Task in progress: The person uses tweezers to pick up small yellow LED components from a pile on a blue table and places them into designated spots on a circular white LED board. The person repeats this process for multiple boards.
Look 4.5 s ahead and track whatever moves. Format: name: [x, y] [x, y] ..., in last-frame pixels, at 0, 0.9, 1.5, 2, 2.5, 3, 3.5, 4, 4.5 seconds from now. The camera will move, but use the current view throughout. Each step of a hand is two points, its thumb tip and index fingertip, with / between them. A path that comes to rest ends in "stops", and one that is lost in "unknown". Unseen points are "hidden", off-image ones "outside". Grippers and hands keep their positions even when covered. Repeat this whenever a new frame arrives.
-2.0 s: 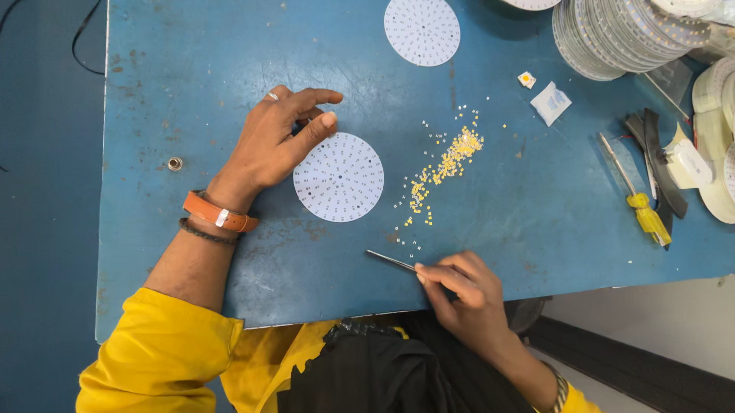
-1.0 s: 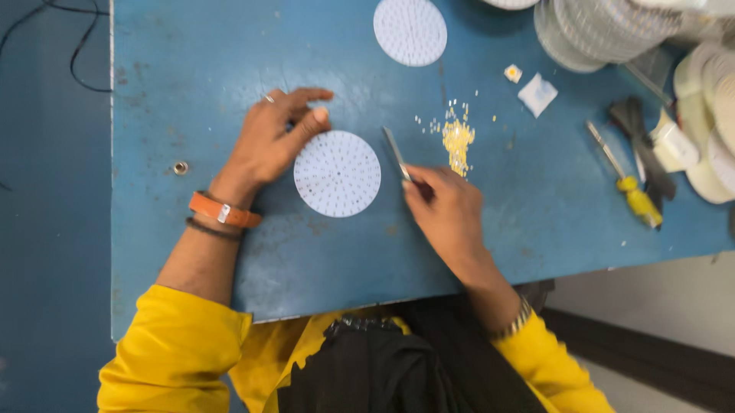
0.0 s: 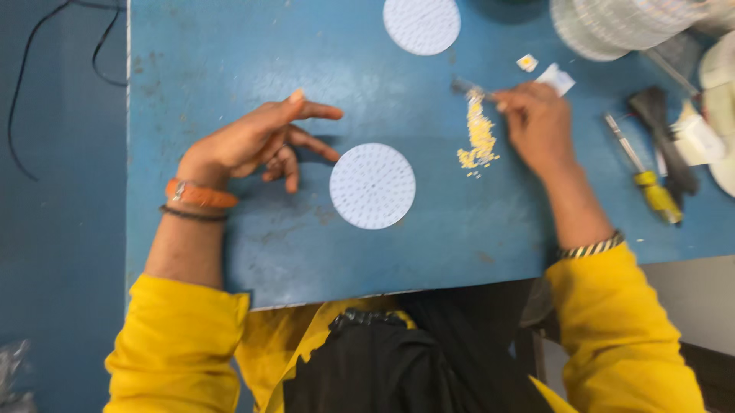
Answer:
metal tweezers: [488, 95] [502, 175] [490, 155] [484, 217] [481, 174] [470, 214] [504, 190] [525, 198] [563, 234]
circular white LED board: [372, 186] [386, 192] [381, 195] [385, 208] [383, 216] stops
pile of small yellow LEDs: [479, 135] [508, 175] [491, 173] [481, 180] [487, 168] [486, 175] [492, 170] [503, 161] [484, 167]
left hand: [303, 92]/[343, 111] [328, 40]/[339, 69] [353, 92]/[373, 115] [363, 109]/[379, 132] [364, 116]/[379, 137] [365, 121]/[380, 136] [368, 125]/[380, 137] [371, 124]/[380, 136] [373, 120]/[375, 112]
right hand: [505, 102]/[494, 92] [509, 191]/[513, 176] [513, 165]/[505, 152] [496, 236]/[495, 218] [488, 191]/[496, 174] [479, 228]/[481, 210] [515, 205]/[512, 190] [530, 214]/[534, 199] [569, 230]/[559, 226]

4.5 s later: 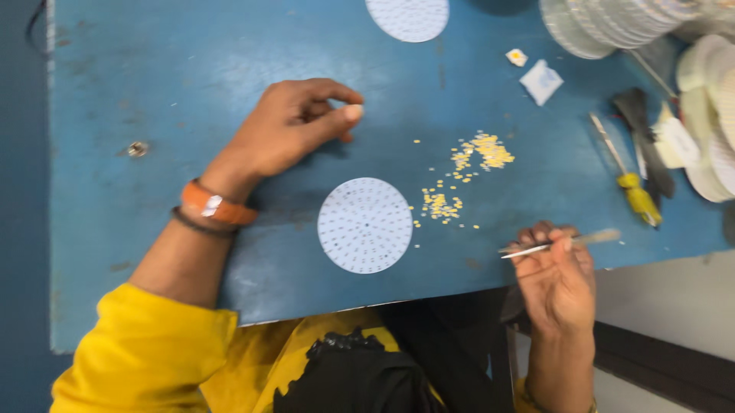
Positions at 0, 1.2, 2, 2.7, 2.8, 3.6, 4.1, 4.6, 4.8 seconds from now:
metal tweezers: [560, 243] [500, 260] [492, 285] [485, 266] [481, 263] [490, 258] [517, 239] [419, 277] [418, 265]
circular white LED board: [365, 225] [364, 226] [365, 225] [364, 240] stops
left hand: [357, 114]/[358, 103] [393, 175]/[387, 156] [394, 170]/[385, 154] [392, 169]/[387, 153] [391, 167]/[388, 153] [391, 171]/[388, 154] [396, 179]/[397, 160] [391, 195]/[395, 179] [391, 191]/[395, 178]
right hand: [567, 239]/[556, 234] [481, 252]/[477, 233] [467, 280]/[472, 267] [464, 248]/[472, 248] [463, 247]/[472, 247] [474, 248]/[478, 243] [529, 233]/[518, 244] [400, 271]/[407, 263] [397, 262]/[402, 251]

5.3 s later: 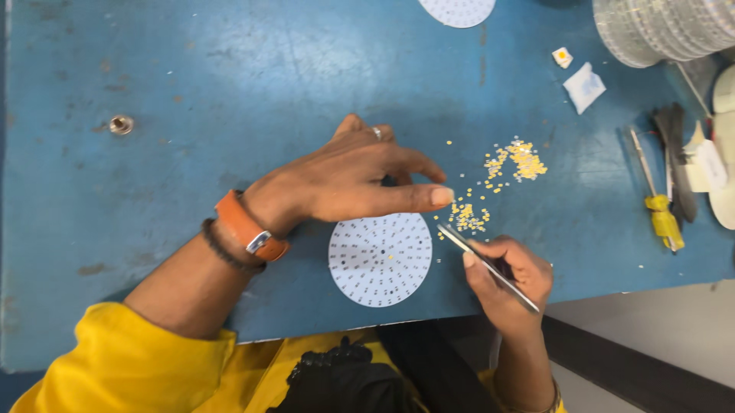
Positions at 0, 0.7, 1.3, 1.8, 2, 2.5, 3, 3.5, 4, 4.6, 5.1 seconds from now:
metal tweezers: [489, 267] [466, 290] [433, 281] [512, 262] [504, 253] [490, 245] [492, 247] [423, 293] [428, 292] [487, 286] [455, 295]
left hand: [447, 208]/[434, 183] [442, 206]/[432, 184] [441, 206]/[431, 185] [446, 201]/[434, 181] [451, 200]/[440, 176] [449, 200]/[437, 175] [448, 199]/[435, 176] [442, 197]/[431, 176] [445, 194]/[436, 169] [447, 199]/[441, 170] [444, 200]/[435, 176]
right hand: [462, 254]/[468, 248] [442, 272]/[452, 266] [404, 278]/[413, 263] [488, 240]/[495, 235] [480, 235]/[491, 226] [471, 234]/[482, 221] [472, 232]/[480, 223] [398, 275]/[411, 267] [409, 277]/[423, 266] [468, 269]/[478, 260] [433, 283]/[439, 270]

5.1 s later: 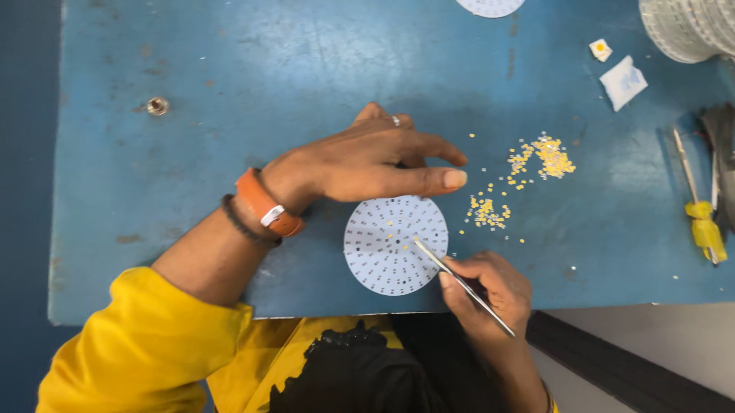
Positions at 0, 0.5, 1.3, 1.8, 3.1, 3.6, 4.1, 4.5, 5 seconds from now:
metal tweezers: [465, 288] [433, 269] [512, 279] [471, 294] [506, 271] [507, 267] [511, 270] [482, 289] [538, 247]
right hand: [444, 275]/[451, 263] [406, 264]/[415, 248] [487, 267]/[500, 256] [448, 287]/[454, 274] [481, 258]/[494, 246] [485, 255]/[496, 241] [486, 258]/[494, 248] [455, 287]/[460, 269] [514, 230]/[521, 221]

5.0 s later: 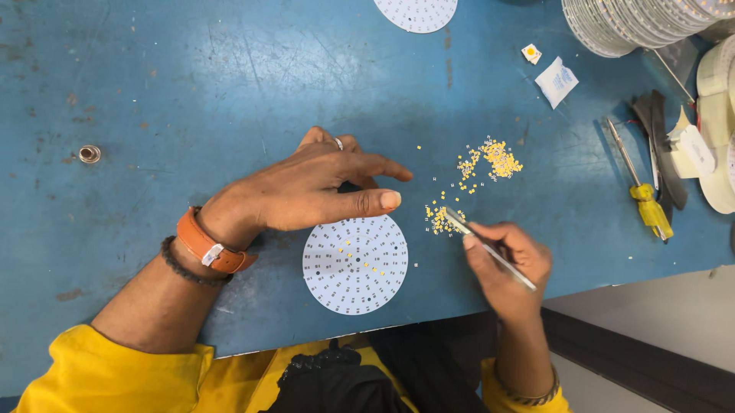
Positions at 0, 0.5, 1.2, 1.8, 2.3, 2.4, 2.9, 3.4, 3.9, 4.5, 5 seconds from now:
metal tweezers: [490, 249] [470, 255] [465, 252] [515, 244] [448, 279] [414, 287] [375, 289] [513, 242] [473, 302] stops
left hand: [398, 208]/[403, 179] [395, 202]/[407, 176] [381, 199]/[398, 171] [386, 211]/[401, 173] [377, 219]/[388, 186] [377, 219]/[388, 188] [376, 218]/[387, 187] [384, 216]/[394, 183] stops
right hand: [466, 235]/[472, 226] [450, 247]/[457, 233] [445, 247]/[452, 231] [532, 245]/[518, 254] [426, 270]/[427, 260] [395, 279]/[401, 269] [353, 281]/[363, 269] [528, 237]/[507, 243] [450, 295]/[456, 283] stops

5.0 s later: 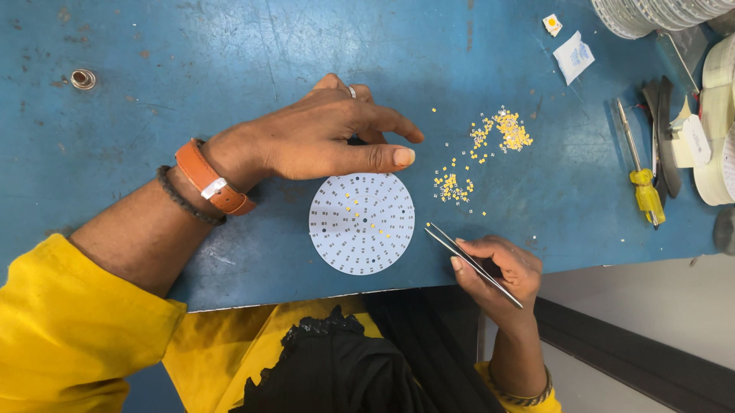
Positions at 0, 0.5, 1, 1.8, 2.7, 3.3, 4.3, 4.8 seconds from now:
metal tweezers: [474, 265] [426, 260] [392, 240] [490, 214] [433, 255] [439, 251] [489, 249] [486, 246]
left hand: [409, 167]/[411, 138] [405, 176]/[414, 148] [402, 174]/[408, 149] [413, 179]/[420, 154] [403, 179]/[411, 157] [405, 179]/[410, 158] [411, 180]/[415, 153] [412, 183]/[416, 152]
right hand: [453, 256]/[463, 245] [406, 253]/[411, 242] [367, 240]/[373, 223] [466, 196]/[472, 189] [413, 258]/[413, 238] [418, 254]/[415, 236] [470, 233]/[478, 225] [465, 231]/[474, 222]

